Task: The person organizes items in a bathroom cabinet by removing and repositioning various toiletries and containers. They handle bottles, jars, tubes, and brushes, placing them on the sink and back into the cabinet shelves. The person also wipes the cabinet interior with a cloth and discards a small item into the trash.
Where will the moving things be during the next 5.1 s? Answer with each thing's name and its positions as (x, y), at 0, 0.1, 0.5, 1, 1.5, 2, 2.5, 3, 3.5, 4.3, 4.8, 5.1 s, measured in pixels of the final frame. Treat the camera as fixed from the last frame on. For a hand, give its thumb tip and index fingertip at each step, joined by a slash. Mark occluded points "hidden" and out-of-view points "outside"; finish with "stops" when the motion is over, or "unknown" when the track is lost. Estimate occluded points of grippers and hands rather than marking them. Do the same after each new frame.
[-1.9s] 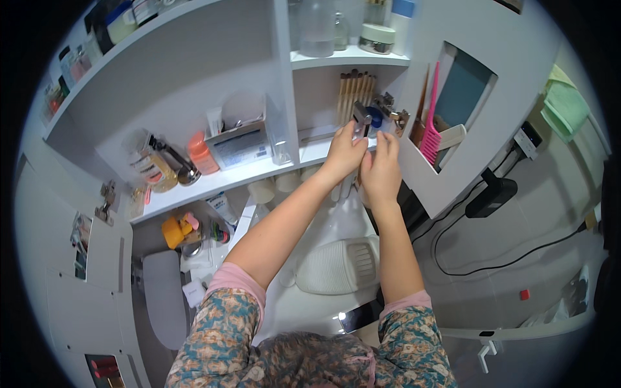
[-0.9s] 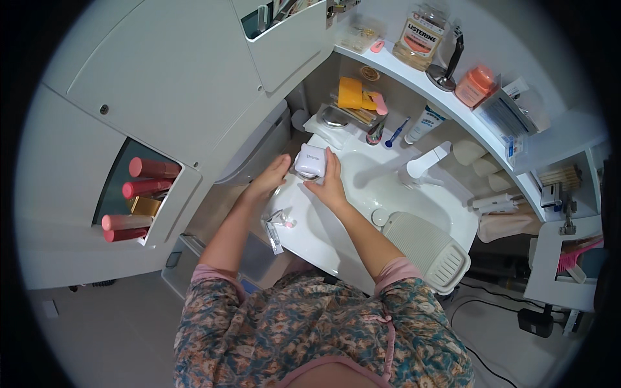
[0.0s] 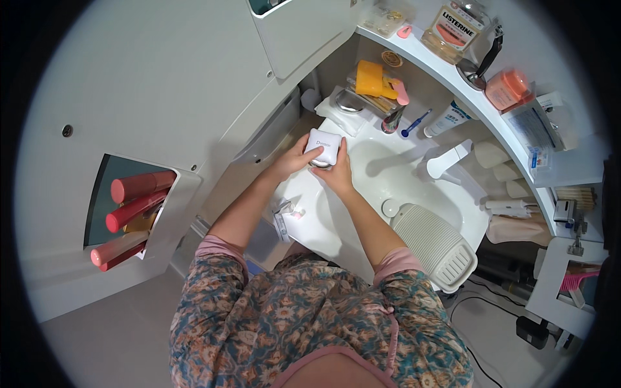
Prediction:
cream jar topped with a white packet: (322, 149) (323, 149) (336, 157) (501, 231) (570, 223) (566, 204) (563, 199) stops
left hand: (320, 145)/(318, 136) (323, 147)/(321, 138) (337, 158)/(338, 149) (499, 228)/(507, 196) (577, 219)/(580, 212) (569, 209)/(576, 197) (562, 192)/(574, 186) (562, 192)/(573, 182) (560, 204)/(574, 173) (346, 256)/(355, 243) (274, 221)/(264, 204) (289, 211)/(284, 196)
right hand: (313, 169)/(344, 136) (313, 168)/(338, 137) (327, 176)/(347, 153) (464, 237)/(497, 224) (544, 205)/(562, 215) (539, 187)/(558, 201) (540, 194)/(557, 207) (541, 193)/(559, 205) (546, 202)/(562, 213) (491, 213)/(498, 205) (306, 224)/(306, 207) (299, 217)/(300, 207)

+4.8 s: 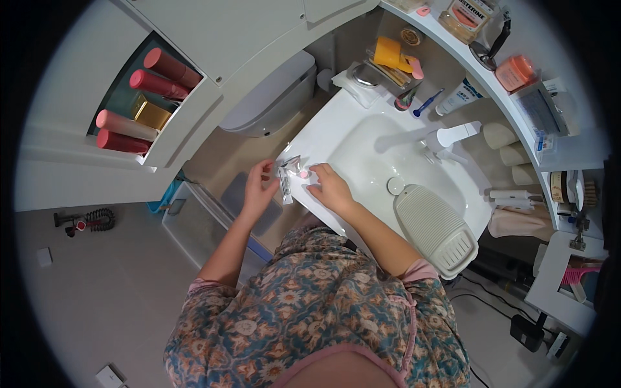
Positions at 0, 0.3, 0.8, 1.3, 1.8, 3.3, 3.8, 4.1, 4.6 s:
silver squeeze tube: (291, 168) (291, 164) (332, 156) (386, 178) (499, 221) (439, 174) (492, 161) hidden hidden
small pink lip balm tube: (304, 175) (305, 175) (351, 166) (403, 191) (506, 227) (476, 190) (530, 190) hidden hidden
left hand: (279, 180)/(271, 162) (295, 172)/(292, 157) (332, 170)/(332, 160) (375, 193)/(386, 156) (411, 215)/(428, 192) (415, 198)/(422, 174) (424, 184)/(431, 152) (396, 186)/(402, 164) (363, 180)/(369, 164)
right hand: (311, 187)/(313, 171) (304, 181)/(307, 171) (339, 165)/(341, 156) (394, 188)/(399, 187) (505, 219)/(504, 225) (462, 179)/(459, 177) (516, 169)/(515, 170) unknown

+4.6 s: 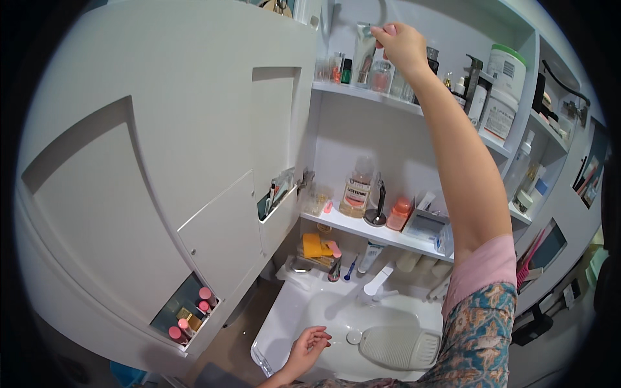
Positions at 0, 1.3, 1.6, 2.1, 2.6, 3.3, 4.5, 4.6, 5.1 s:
silver squeeze tube: (364, 53) (398, 206) (389, 214) (364, 196) (335, 195) (365, 62) (356, 58) stops
small pink lip balm tube: (390, 30) (418, 184) (405, 201) (389, 181) (346, 182) (403, 33) (364, 59) (363, 75) (353, 338)
left hand: (325, 340)/(325, 329) (335, 341)/(337, 335) stops
right hand: (373, 28)/(380, 36) (410, 190)/(413, 193) (402, 205)/(402, 206) (378, 186)/(381, 187) (345, 184)/(349, 183) (383, 33)/(391, 39) (346, 63)/(369, 57) (343, 80)/(363, 71) (345, 341)/(341, 337)

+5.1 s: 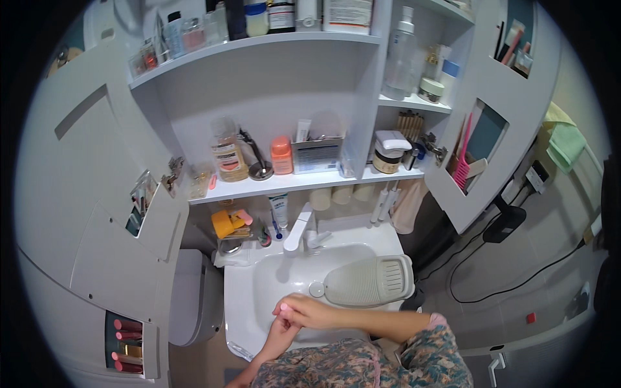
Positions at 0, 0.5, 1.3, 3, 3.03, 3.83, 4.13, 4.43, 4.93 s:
small pink lip balm tube: (285, 307) (298, 321) (267, 341) (244, 340) stops
frosted pump bottle: (400, 60) (400, 60) (400, 60) (400, 60) (400, 60) (400, 60) (390, 61) (400, 64) (312, 278)
left hand: (298, 319)/(301, 312) (301, 328)/(304, 323) (277, 349)/(269, 344) (248, 350)/(227, 346) (248, 351)/(227, 346) (306, 332)/(295, 322) (311, 333)/(298, 323) (308, 332)/(294, 321) (323, 300)/(305, 276)
right hand: (283, 312)/(280, 309) (304, 327)/(297, 319) (270, 341)/(269, 337) (266, 326)/(257, 316) (269, 323)/(260, 313) (394, 147)/(396, 136) (387, 41)/(407, 33) (394, 39)/(413, 27) (319, 290)/(310, 259)

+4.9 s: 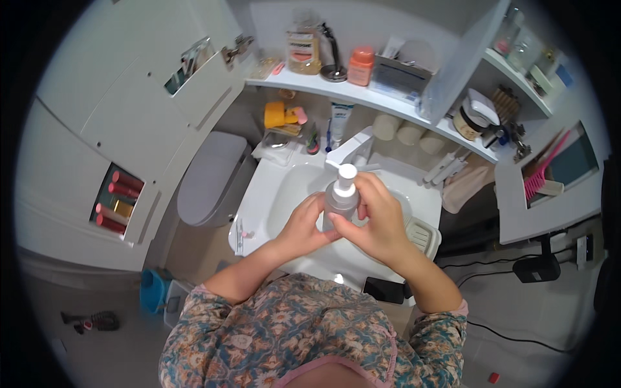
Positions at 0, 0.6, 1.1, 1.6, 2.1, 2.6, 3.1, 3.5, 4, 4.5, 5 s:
frosted pump bottle: (342, 199) (251, 177) (250, 174) stops
tall bottle with rounded silver cap: (506, 32) (506, 32) (506, 32) (496, 37) (500, 35) (492, 67) (287, 190) (253, 204) (246, 198) stops
small clear glass bottle: (520, 50) (520, 50) (520, 50) hidden hidden hidden (309, 203) (267, 197) (267, 194) (262, 199) (260, 197)
left hand: (341, 230)/(336, 195) (258, 189)/(253, 175) (260, 184)/(251, 169) (257, 187)/(242, 166) (257, 193)/(236, 172) (284, 210)/(283, 201) (290, 212)/(291, 195) (260, 219)/(266, 203) (256, 215)/(258, 198) (258, 206)/(254, 194) (255, 213)/(247, 193)
right hand: (342, 215)/(349, 175) (477, 134)/(481, 118) (523, 36)/(536, 33) (488, 9)/(495, 1) (502, 5)/(508, 7) (525, 40)/(526, 36) (298, 163)/(299, 158) (281, 157)/(270, 166) (264, 196)/(266, 193) (264, 204)/(266, 194) (274, 211)/(278, 195)

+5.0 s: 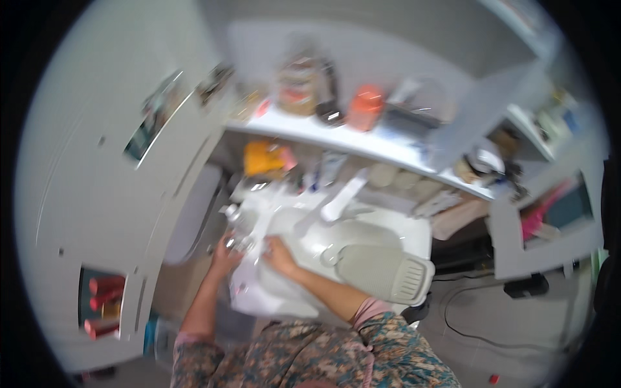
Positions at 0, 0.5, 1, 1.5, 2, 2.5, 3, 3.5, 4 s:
clear flat bottle with screw cap: hidden hidden (505, 74) (514, 83) (536, 91) (333, 272) (332, 271) (327, 270) (318, 274)
left hand: (241, 256)/(230, 234) (232, 256)/(222, 233) (226, 254)/(207, 232) (229, 256)/(210, 237) (224, 254)/(208, 238) (313, 259)/(335, 253) (316, 261)/(325, 264) (309, 258)/(316, 261) (306, 261)/(314, 267)
right hand: (262, 255)/(264, 237) (513, 143)/(523, 131) (511, 45)/(510, 43) (522, 55)/(522, 58) (546, 80)/(545, 80) (344, 293)/(349, 248) (358, 275)/(355, 262) (345, 273)/(350, 256) (330, 276)/(330, 261)

